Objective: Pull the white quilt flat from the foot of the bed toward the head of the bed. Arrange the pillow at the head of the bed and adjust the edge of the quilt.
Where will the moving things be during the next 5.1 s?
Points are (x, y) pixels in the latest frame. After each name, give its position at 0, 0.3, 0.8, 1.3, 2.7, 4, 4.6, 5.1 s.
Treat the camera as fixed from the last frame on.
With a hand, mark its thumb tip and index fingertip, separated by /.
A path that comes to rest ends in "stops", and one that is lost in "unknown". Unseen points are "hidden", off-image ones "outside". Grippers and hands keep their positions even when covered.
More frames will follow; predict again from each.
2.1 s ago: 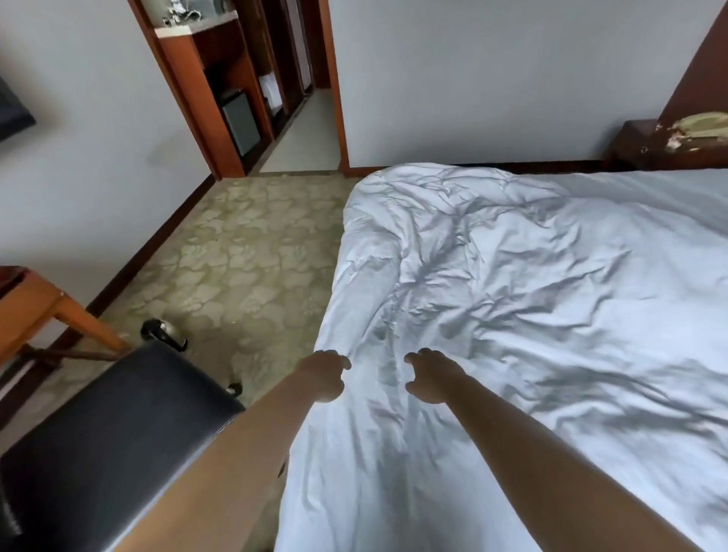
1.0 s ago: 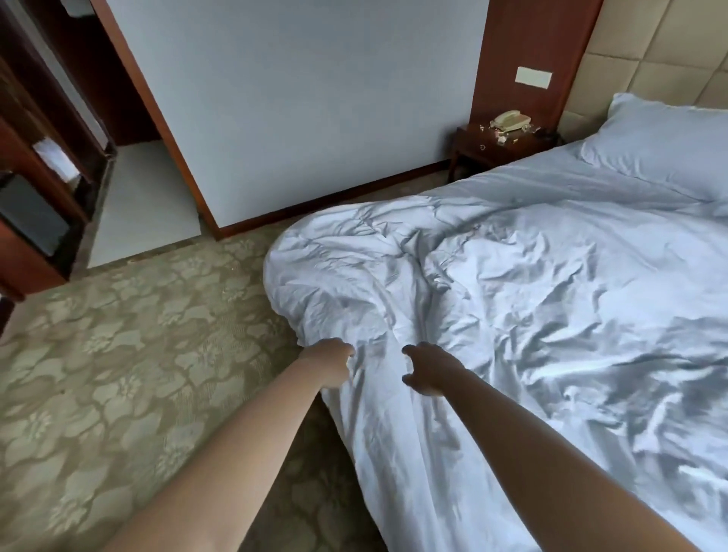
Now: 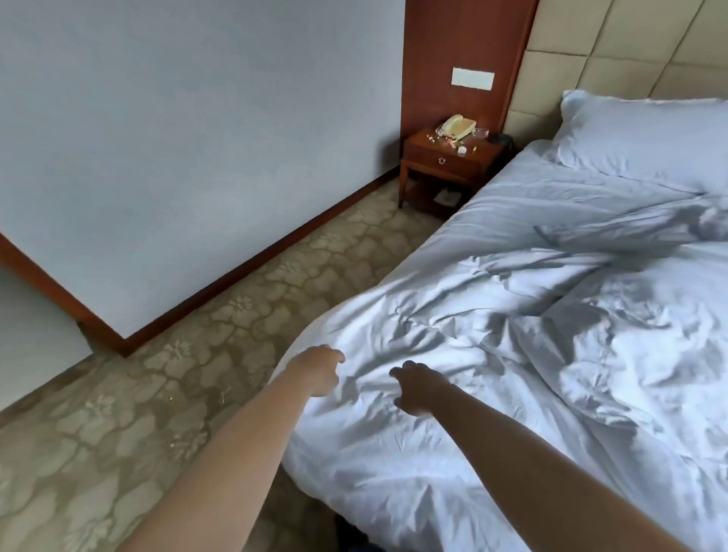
white quilt: (546, 370) (546, 370) (546, 370) (521, 413) (416, 270) (526, 267) (532, 269) (542, 232)
left hand: (329, 369)/(345, 352) (326, 304)/(342, 304) (355, 295)/(368, 300) (376, 301)/(375, 302) (299, 230)/(303, 236) (467, 226)/(470, 240) (504, 244)/(506, 252) (503, 215)/(507, 220)
right hand: (396, 395)/(391, 367) (365, 329)/(366, 317) (369, 317)/(385, 316) (334, 309)/(360, 325) (265, 256)/(277, 264) (447, 237)/(460, 252) (470, 243)/(482, 266) (473, 225)/(482, 230)

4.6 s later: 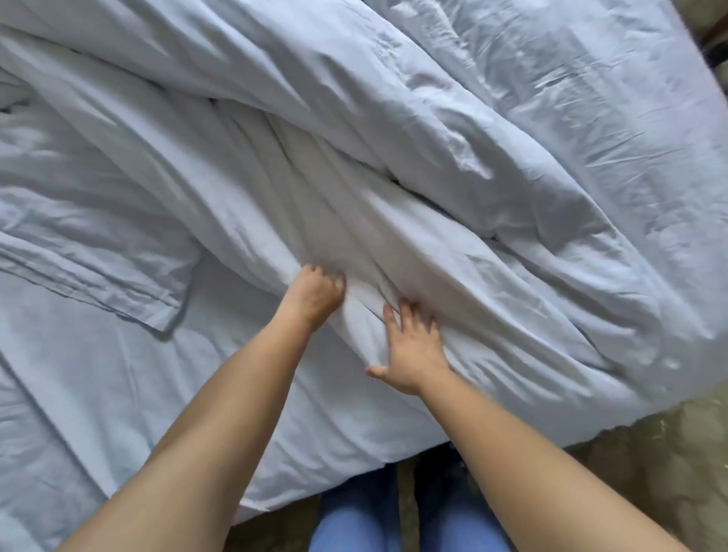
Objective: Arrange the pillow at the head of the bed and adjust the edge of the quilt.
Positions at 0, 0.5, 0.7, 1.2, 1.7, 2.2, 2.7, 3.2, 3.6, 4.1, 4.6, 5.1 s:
white quilt: (409, 171) (384, 161) (406, 225) outside outside (307, 185) (307, 185) (292, 223) (238, 228) (128, 544) (69, 533) outside
left hand: (316, 309)/(314, 302) (305, 334)/(297, 326) (322, 459)/(301, 435) outside outside outside (0, 487)/(59, 423) (40, 426)/(68, 413) outside outside outside outside
right hand: (366, 362)/(390, 299) (387, 362)/(370, 341) (414, 468)/(391, 445) outside outside outside outside/(98, 446) (125, 468)/(129, 431) outside outside outside outside

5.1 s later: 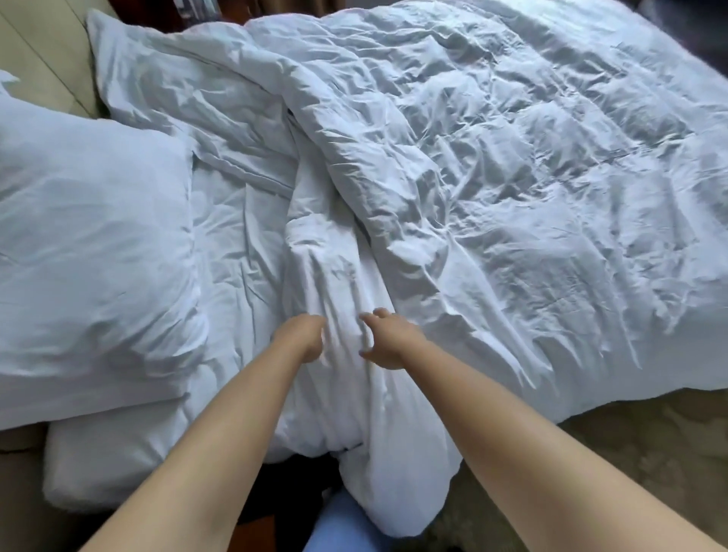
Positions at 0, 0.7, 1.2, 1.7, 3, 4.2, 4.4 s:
white quilt: (466, 211) (411, 218) (442, 225) (457, 182) (379, 185) (368, 204) (379, 215)
left hand: (312, 337)/(318, 323) (298, 304)/(307, 292) (356, 307)/(357, 320) (309, 270)/(337, 298) (259, 384)/(281, 371) (280, 382)/(288, 362) (294, 418)/(301, 410)
right hand: (360, 349)/(361, 311) (373, 299)/(375, 286) (400, 308)/(400, 301) (350, 298)/(353, 285) (264, 305)/(274, 296) (325, 329)/(330, 290) (344, 328)/(356, 302)

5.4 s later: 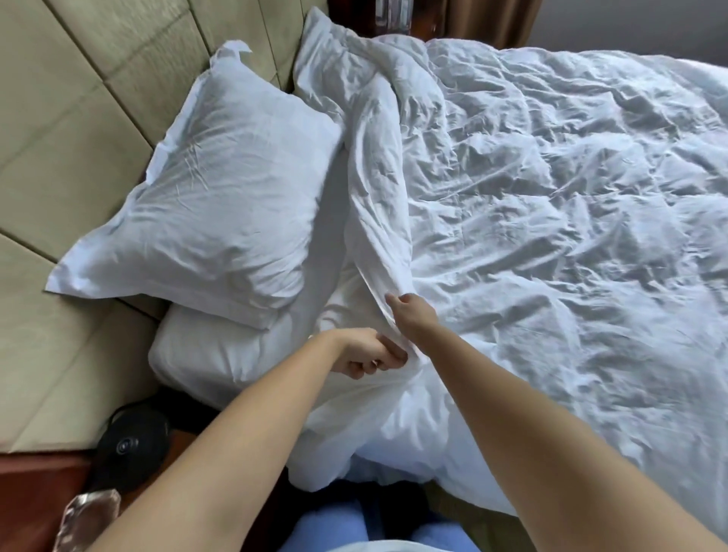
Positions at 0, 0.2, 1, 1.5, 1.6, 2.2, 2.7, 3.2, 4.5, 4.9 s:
white quilt: (529, 256) (519, 259) (512, 253) (515, 255) (508, 252) (458, 243) (471, 235) (542, 258) (488, 242) (415, 199)
left hand: (394, 367)/(400, 362) (381, 404)/(408, 405) (351, 421)/(338, 396) (324, 451)/(355, 441) (321, 427)/(343, 427) (329, 345)/(334, 334) (355, 334)/(365, 324) (385, 330)/(382, 321) (317, 258)/(318, 265) (268, 275)/(267, 265)
right hand: (388, 295)/(393, 315) (397, 348)/(406, 335) (397, 297)/(385, 290) (422, 330)/(418, 332) (414, 325)/(410, 321) (358, 298)/(366, 314) (377, 288)/(391, 299) (432, 269)/(420, 280) (355, 251)/(335, 266) (284, 233)/(303, 244)

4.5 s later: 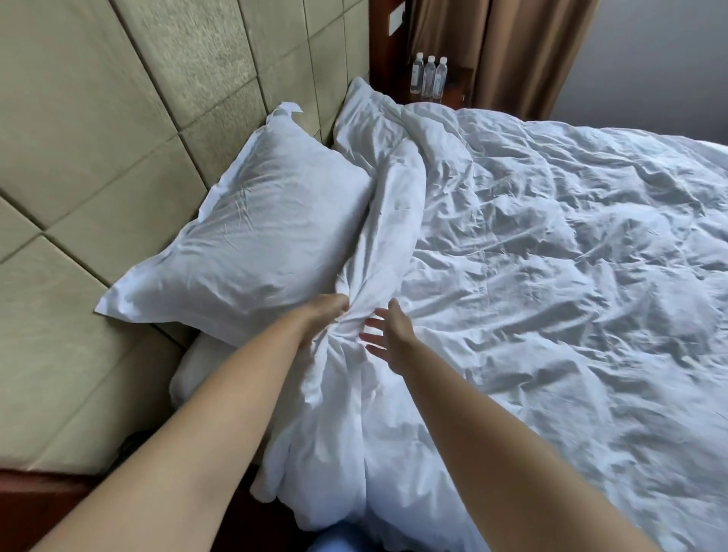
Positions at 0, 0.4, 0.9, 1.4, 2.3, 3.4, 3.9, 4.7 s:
white quilt: (523, 307) (452, 259) (381, 203) (358, 229) (340, 223) (408, 173) (414, 180) (416, 137)
left hand: (355, 307)/(354, 314) (306, 318)/(307, 310) (192, 249)/(196, 247) (204, 288)/(209, 283) (178, 281)/(172, 253) (277, 186)/(282, 178) (322, 219)/(339, 225) (314, 92)/(327, 73)
right hand: (391, 303)/(369, 315) (323, 279)/(338, 290) (236, 220)/(237, 224) (240, 261)/(255, 239) (230, 257)/(223, 243) (316, 170)/(321, 179) (356, 202)/(369, 200) (329, 133)/(325, 149)

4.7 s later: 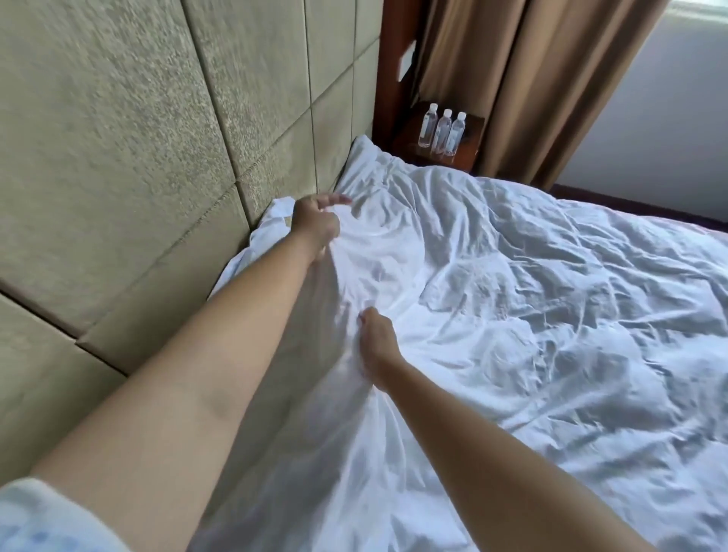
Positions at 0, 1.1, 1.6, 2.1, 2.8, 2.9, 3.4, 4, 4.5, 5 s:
white quilt: (512, 341) (441, 380) (400, 414) (386, 425) (427, 345) (427, 345) (427, 345) (427, 345) outside outside
left hand: (332, 233)/(354, 203) (227, 320)/(200, 312) (230, 482)/(214, 449) (126, 504)/(120, 482) outside outside outside outside outside outside
right hand: (358, 312)/(348, 324) (253, 415)/(249, 445) (254, 468)/(242, 446) (211, 502)/(211, 443) outside outside outside outside outside outside

